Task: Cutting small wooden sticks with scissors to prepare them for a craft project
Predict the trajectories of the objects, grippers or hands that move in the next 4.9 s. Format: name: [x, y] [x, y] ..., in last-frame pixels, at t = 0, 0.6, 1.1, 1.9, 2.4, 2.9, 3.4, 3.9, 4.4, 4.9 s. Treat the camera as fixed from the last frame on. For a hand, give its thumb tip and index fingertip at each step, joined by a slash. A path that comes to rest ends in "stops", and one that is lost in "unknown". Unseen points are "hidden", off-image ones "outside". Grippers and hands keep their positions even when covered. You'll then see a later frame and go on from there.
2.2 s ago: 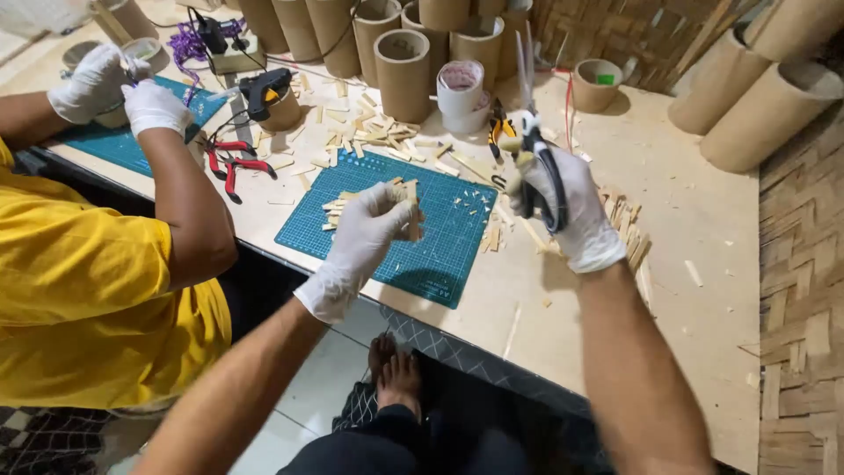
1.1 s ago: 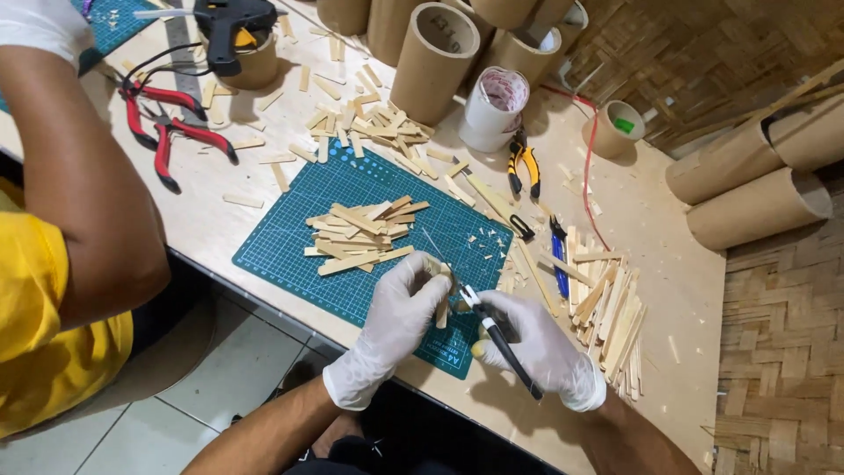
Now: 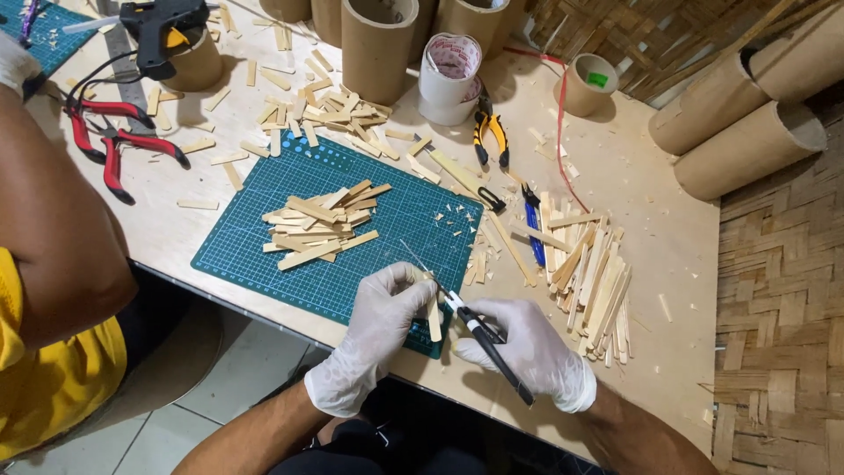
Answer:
black and white scissors: [458, 306] [465, 286] [465, 286] [465, 289] [467, 291] [470, 292] [464, 292] [470, 276] [461, 288] [463, 283]
small flat wooden stick: [433, 310] [424, 281] [423, 274] [439, 283] [440, 285] [444, 288] [439, 287] [350, 235] [273, 190] [271, 194]
pile of short wooden sticks: [323, 224] [323, 224] [323, 224] [323, 224] [323, 224] [323, 224] [323, 224] [323, 224] [323, 224] [356, 228]
left hand: [433, 290]/[431, 295] [427, 272]/[425, 262] [423, 255]/[425, 264] [437, 261]/[439, 264] [439, 262]/[438, 272] [440, 265]/[438, 275] [436, 266]/[434, 274] [350, 218]/[356, 216] [269, 168]/[274, 163] [380, 227]/[366, 228]
right hand: [456, 345]/[461, 345] [454, 327]/[455, 300] [451, 334]/[449, 298] [458, 336]/[444, 297] [462, 339]/[450, 300] [470, 338]/[456, 296] [459, 333]/[452, 313] [458, 324]/[463, 282] [451, 332]/[460, 281] [451, 329]/[463, 274]

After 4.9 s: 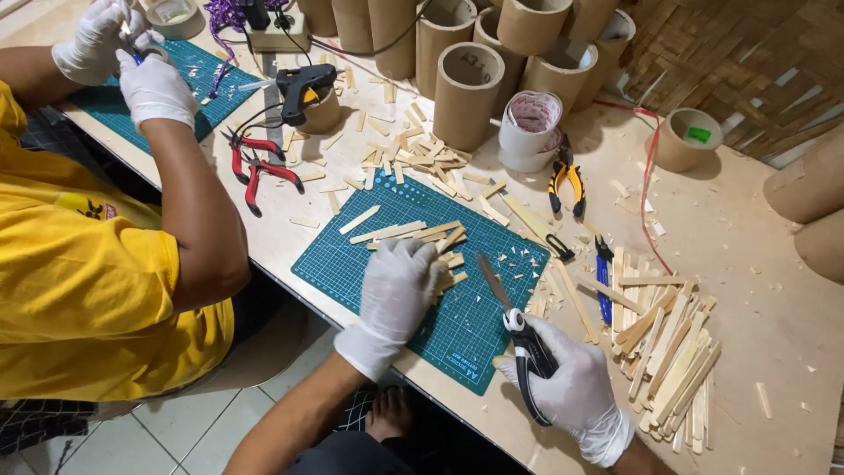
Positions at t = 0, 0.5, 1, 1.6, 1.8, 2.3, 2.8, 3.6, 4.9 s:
black and white scissors: [516, 323] [519, 315] [533, 311] [531, 309] [519, 316] [513, 318] [531, 309] [555, 298] [515, 303]
small flat wooden stick: hidden hidden hidden hidden hidden hidden [455, 318] hidden [486, 283]
pile of short wooden sticks: [422, 256] [438, 260] [446, 258] [434, 264] [437, 251] [441, 259] [410, 261] stops
left hand: [445, 258]/[433, 257] [440, 245]/[443, 251] [426, 221]/[449, 211] [432, 325]/[417, 208] [457, 286]/[423, 221] [465, 295]/[434, 226] [449, 272]/[475, 271] [488, 294]/[483, 284] [494, 277]/[492, 262]
right hand: [498, 366]/[517, 314] [498, 353]/[525, 307] [548, 348]/[493, 324] [548, 345]/[496, 334] [526, 349]/[490, 340] [512, 356]/[488, 344] [522, 351]/[502, 313] [518, 325]/[537, 319] [503, 347]/[489, 308]

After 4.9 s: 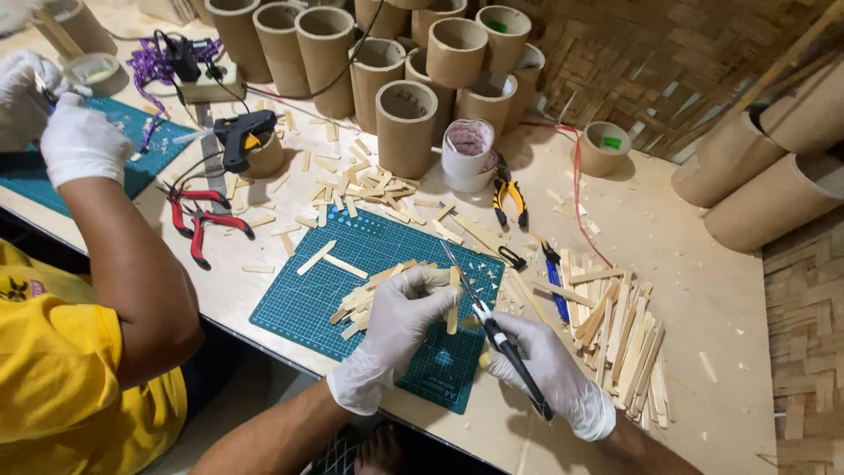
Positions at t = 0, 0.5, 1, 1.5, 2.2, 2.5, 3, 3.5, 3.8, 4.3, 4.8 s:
black and white scissors: [484, 315] [475, 325] [472, 328] stops
small flat wooden stick: [454, 301] [442, 310] [441, 318] [443, 320] [442, 324] [443, 325] [445, 326] [448, 329] [449, 329] [447, 331] [454, 336]
left hand: [460, 294]/[456, 280] [448, 300]/[444, 297] [447, 307]/[439, 306] [449, 309]/[441, 307] [447, 312]/[440, 312] [449, 315]/[440, 315] [449, 314]/[442, 316] [454, 316]/[448, 324] [454, 317]/[448, 322] [452, 318]/[446, 323] [459, 322]/[455, 330]
right hand: [480, 360]/[460, 325] [467, 364]/[456, 330] [467, 370]/[454, 336] [467, 370]/[456, 335] [471, 378]/[459, 345] [470, 378]/[463, 354] [473, 377]/[464, 357] [470, 378]/[467, 360] [475, 373]/[474, 363] [472, 374]/[476, 369] [468, 378]/[461, 350]

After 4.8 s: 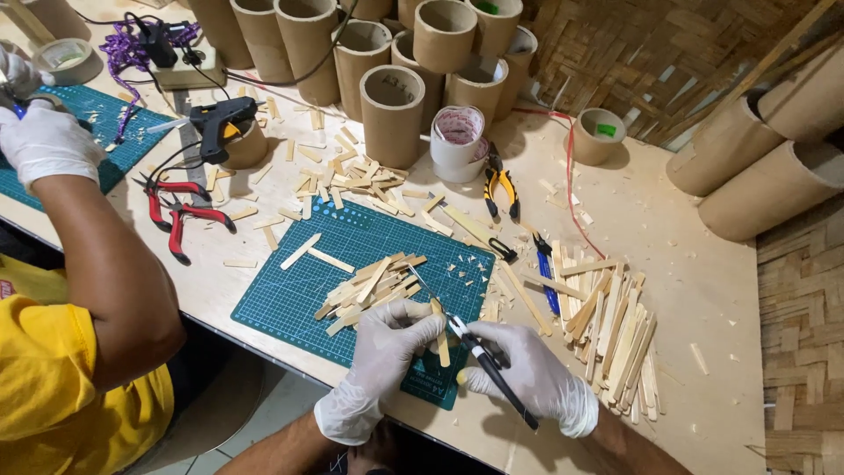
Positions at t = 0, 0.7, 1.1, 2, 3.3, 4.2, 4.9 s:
black and white scissors: [460, 329] [464, 318] [473, 306] [460, 327] [467, 330] [462, 326] [498, 292]
small flat wooden stick: [440, 332] [441, 331] [418, 309] [432, 322] [440, 329] [441, 330] hidden
left hand: [445, 318]/[442, 327] [447, 320]/[444, 319] [429, 307]/[431, 294] [433, 312]/[431, 304] [441, 317]/[440, 306] [445, 317]/[445, 318] [359, 268]/[360, 249]
right hand: [454, 376]/[448, 347] [453, 361]/[455, 342] [457, 349]/[460, 325] [449, 377]/[447, 344] [464, 377]/[462, 356] [457, 365]/[468, 363] [474, 324]/[480, 297]

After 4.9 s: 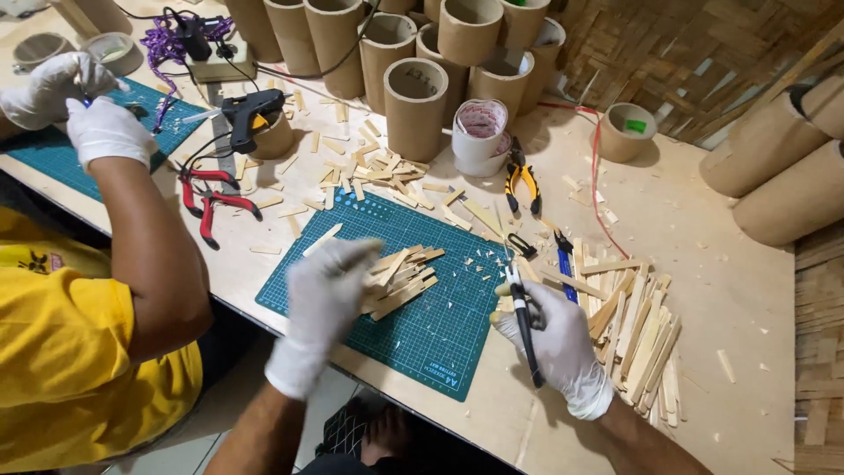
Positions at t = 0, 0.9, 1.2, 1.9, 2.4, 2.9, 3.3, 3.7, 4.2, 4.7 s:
black and white scissors: [517, 289] [504, 282] [530, 277] [536, 278] [528, 289] [498, 305] [485, 317] [478, 321] [480, 328] [476, 328]
small flat wooden stick: hidden hidden [426, 271] [475, 306] [496, 325] [442, 316] [446, 309] [457, 312] [457, 322] [456, 325]
left hand: [379, 259]/[380, 241] [333, 228]/[338, 238] [409, 278]/[416, 270] [479, 313]/[477, 275] [486, 334]/[490, 338] [447, 310]/[446, 311] [450, 301]/[446, 309] [454, 305]/[451, 309] [451, 315]/[452, 318] [448, 316]/[449, 320]
right hand: [492, 320]/[498, 293] [485, 323]/[491, 292] [494, 313]/[504, 279] [500, 321]/[511, 289] [499, 325]/[502, 288] [475, 346]/[474, 316] [467, 367]/[468, 328] [466, 367]/[466, 337] [475, 372]/[467, 354] [465, 371]/[463, 349]

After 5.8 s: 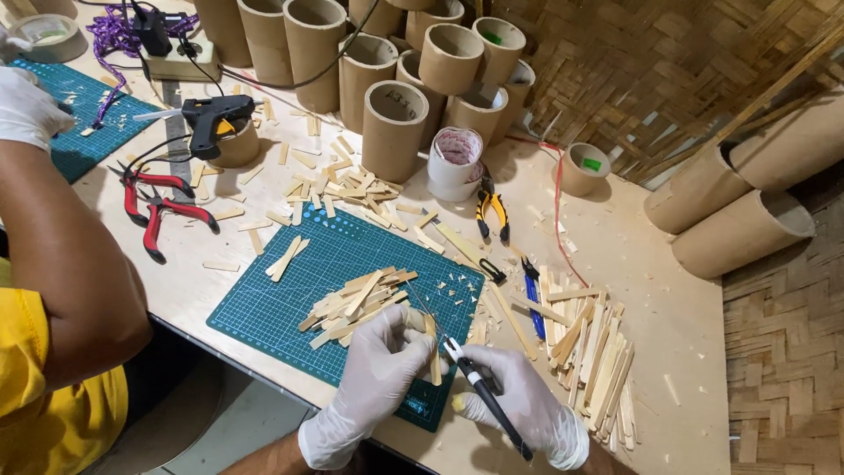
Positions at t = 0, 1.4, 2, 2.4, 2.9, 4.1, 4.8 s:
black and white scissors: [456, 354] [448, 354] [480, 326] [467, 334] [463, 343] stops
small flat wooden stick: [433, 350] [427, 350] [426, 317] [429, 322] [434, 331] [437, 336] [442, 336]
left hand: [429, 338]/[428, 343] [424, 342]/[422, 342] [424, 312]/[431, 310] [434, 310]/[439, 297] [435, 319]/[436, 307] [438, 323]/[440, 316] [442, 326]/[442, 314]
right hand: [446, 397]/[435, 373] [440, 394]/[449, 390] [460, 364]/[459, 345] [452, 375]/[448, 347] [454, 392]/[442, 356] [451, 389]/[449, 357] [460, 389]/[457, 370]

